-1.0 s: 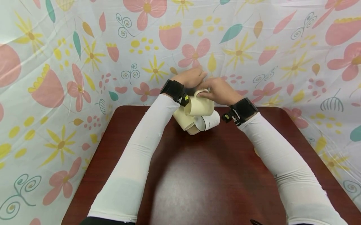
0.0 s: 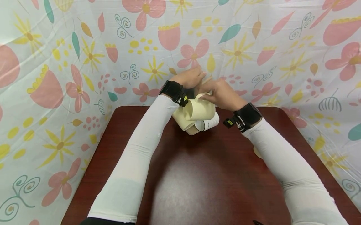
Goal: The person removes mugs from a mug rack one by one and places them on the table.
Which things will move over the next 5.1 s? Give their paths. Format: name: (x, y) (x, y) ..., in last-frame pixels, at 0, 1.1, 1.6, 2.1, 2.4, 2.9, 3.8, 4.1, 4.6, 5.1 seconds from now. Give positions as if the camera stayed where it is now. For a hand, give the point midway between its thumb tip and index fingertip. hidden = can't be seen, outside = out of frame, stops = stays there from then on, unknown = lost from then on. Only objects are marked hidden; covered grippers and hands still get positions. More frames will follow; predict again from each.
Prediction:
pale yellow mug: (200, 109) (207, 119) (216, 119) (226, 123) (235, 127) (241, 132) (243, 142) (242, 143) stops
right hand: (204, 98) (226, 117) (233, 128) (238, 139) (241, 144) (246, 149) (247, 159) stops

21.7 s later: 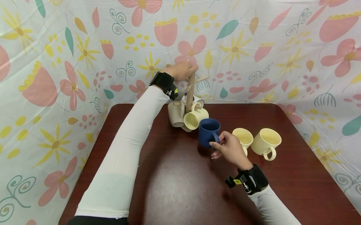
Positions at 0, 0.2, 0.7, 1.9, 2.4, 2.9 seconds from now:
dark blue mug: (209, 133) (210, 135) (211, 138) (213, 141) stops
right hand: (219, 144) (219, 146) (220, 149) (221, 155) stops

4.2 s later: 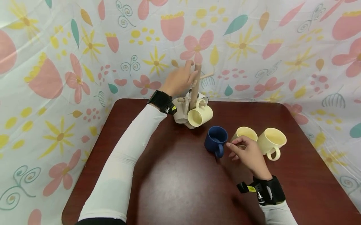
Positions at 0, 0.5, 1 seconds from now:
left hand: (201, 68) (188, 87) (180, 100)
right hand: (235, 145) (238, 133) (237, 117)

